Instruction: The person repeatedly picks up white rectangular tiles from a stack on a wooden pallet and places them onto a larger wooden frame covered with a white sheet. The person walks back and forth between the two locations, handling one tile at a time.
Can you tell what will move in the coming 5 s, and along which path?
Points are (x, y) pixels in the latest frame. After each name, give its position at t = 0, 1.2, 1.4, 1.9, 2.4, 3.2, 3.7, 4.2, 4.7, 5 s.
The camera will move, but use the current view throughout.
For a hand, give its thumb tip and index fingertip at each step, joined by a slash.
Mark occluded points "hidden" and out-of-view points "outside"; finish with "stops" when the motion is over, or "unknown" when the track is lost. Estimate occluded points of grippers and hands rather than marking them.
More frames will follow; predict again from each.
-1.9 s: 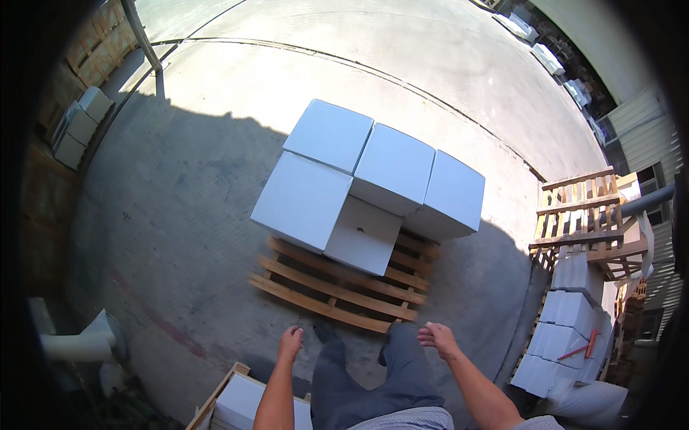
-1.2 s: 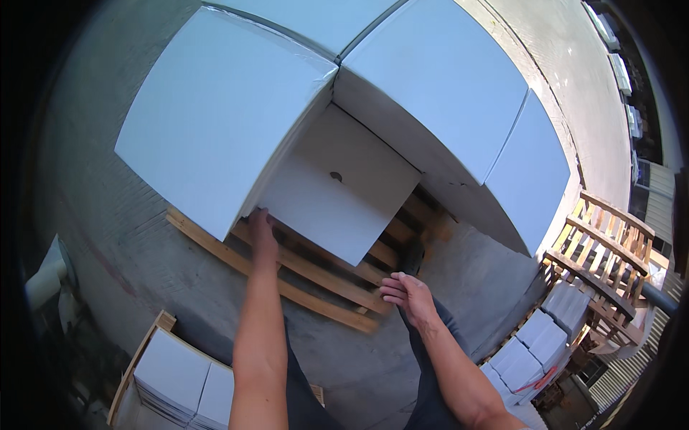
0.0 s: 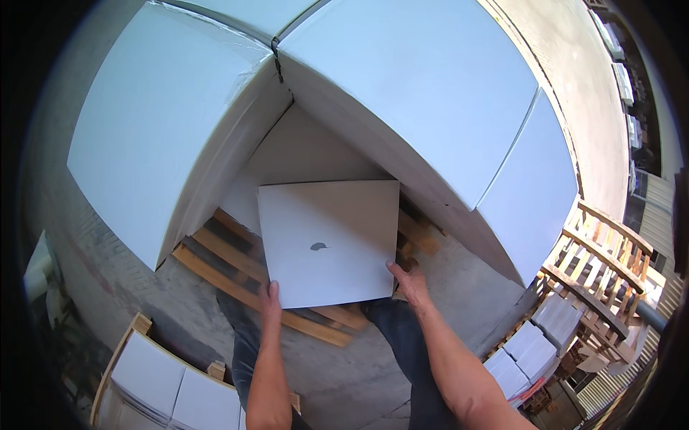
white rectangular boxed tile: (328, 242) (276, 399) (214, 405) (149, 424) (156, 422) (148, 429) outside outside outside outside
left hand: (274, 282)/(272, 280) (233, 424)/(251, 421) outside/(222, 429) outside outside outside outside outside outside outside
right hand: (392, 261)/(401, 259) (296, 419)/(333, 414) (204, 421)/(237, 419) (120, 417)/(123, 404) (128, 411)/(125, 395) (113, 414)/(113, 401) (117, 425)/(118, 414) (116, 422)/(114, 411) (117, 427)/(117, 417) outside/(122, 426)

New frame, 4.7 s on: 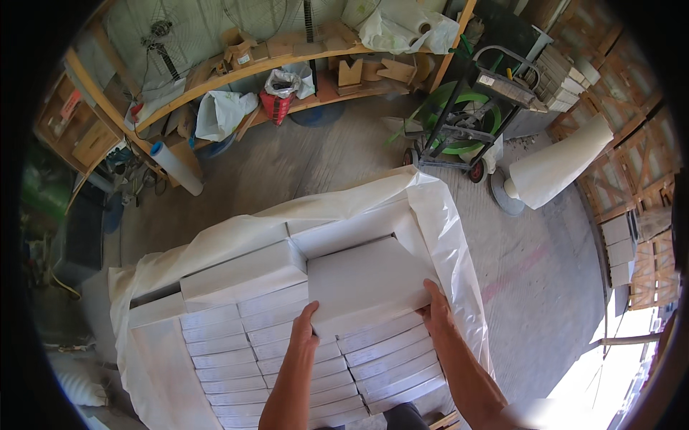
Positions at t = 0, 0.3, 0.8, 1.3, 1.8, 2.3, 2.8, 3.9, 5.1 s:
white rectangular boxed tile: (369, 286) (363, 270) (358, 243) (350, 243) stops
left hand: (316, 302)/(322, 303) (301, 284)/(318, 284) (314, 296)/(317, 295) (316, 421)/(319, 421) (303, 418)/(305, 421) outside outside outside outside
right hand: (430, 279)/(425, 277) (423, 258)/(410, 259) (396, 210)/(394, 226) (381, 346)/(378, 347) outside outside outside outside outside

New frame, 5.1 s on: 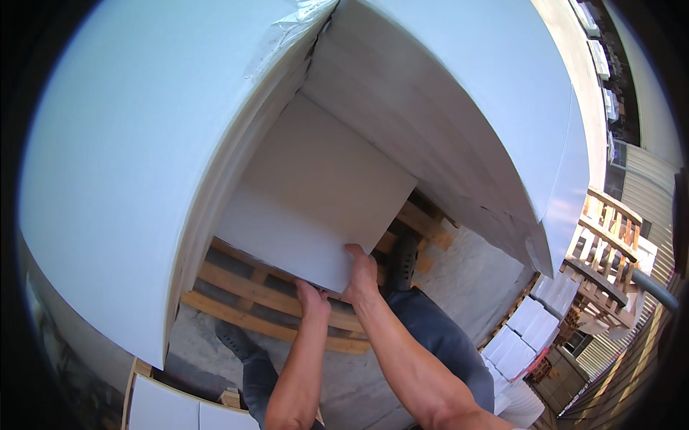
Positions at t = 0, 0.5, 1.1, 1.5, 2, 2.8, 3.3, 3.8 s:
white rectangular boxed tile: (312, 193) (313, 195) (315, 193) (315, 191) (310, 216) (315, 320) (309, 425) outside
left hand: (296, 269)/(309, 265) (294, 271)/(308, 265) (297, 271)/(308, 265) (297, 271)/(307, 263) (277, 288)/(289, 280) (272, 356)/(285, 360) outside/(298, 429) outside
right hand: (350, 245)/(345, 245) (355, 241)/(348, 244) (403, 204)/(416, 199) (406, 186)/(417, 173) (405, 230)/(410, 224) (383, 325)/(397, 325) outside/(389, 420) outside

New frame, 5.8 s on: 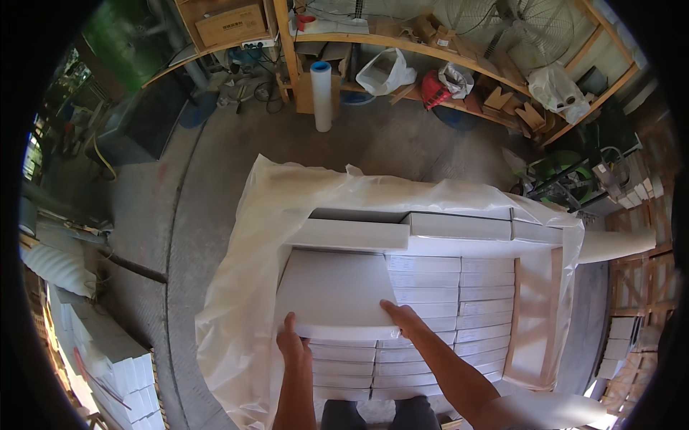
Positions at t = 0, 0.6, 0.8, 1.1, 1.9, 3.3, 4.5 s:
white rectangular boxed tile: (336, 292) (340, 249) (339, 246) (329, 244) (344, 243) hidden hidden
left hand: (291, 315)/(291, 315) (285, 235)/(296, 250) (286, 234)/(290, 255) (282, 234)/(286, 249) (345, 402)/(340, 402) outside/(420, 423) outside
right hand: (383, 304)/(385, 313) (414, 248)/(390, 266) (413, 263)/(392, 273) (405, 347)/(393, 353) (452, 399)/(445, 402) outside outside

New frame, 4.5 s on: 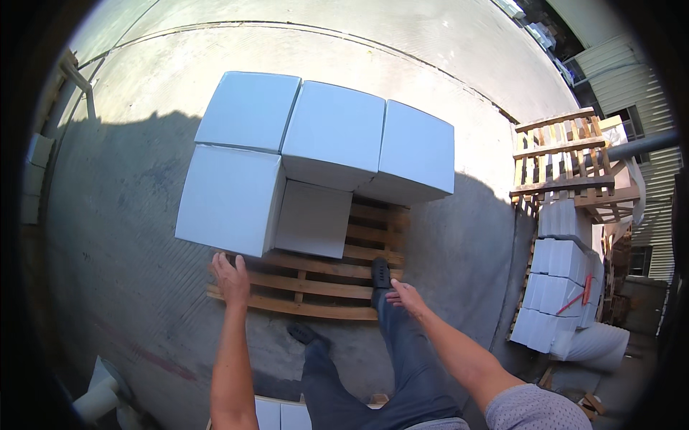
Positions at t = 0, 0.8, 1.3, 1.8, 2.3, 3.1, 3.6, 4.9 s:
white rectangular boxed tile: (313, 219) (306, 221) (306, 220) (306, 220) (306, 219) (311, 229) (312, 224) (299, 251)
left hand: (239, 259)/(221, 253) (225, 223)/(208, 216) (227, 223)/(211, 213) (226, 222)/(210, 213) (227, 221)/(210, 214) (228, 220)/(209, 214) (230, 220)/(212, 214) (284, 284)/(295, 279)
right hand: (395, 280)/(392, 286) (335, 227)/(345, 235) (330, 228)/(337, 232) (330, 229)/(335, 237) (333, 228)/(334, 238) (332, 248)/(336, 256) (331, 243)/(335, 246) (305, 212)/(331, 202)

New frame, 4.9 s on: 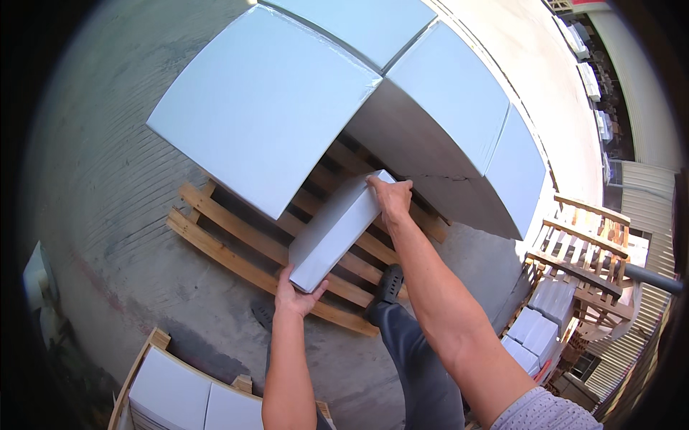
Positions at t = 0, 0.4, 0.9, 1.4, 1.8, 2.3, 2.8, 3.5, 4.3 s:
white rectangular boxed tile: (338, 230) (342, 241) (340, 340) (285, 416) outside outside outside outside outside
left hand: (291, 263)/(307, 261) (301, 275)/(311, 273) (295, 374)/(305, 368) outside/(287, 424) outside outside outside outside outside
right hand: (371, 180)/(404, 185) (383, 200)/(391, 206) (395, 328)/(399, 329) (319, 429)/(340, 396) outside outside outside outside outside

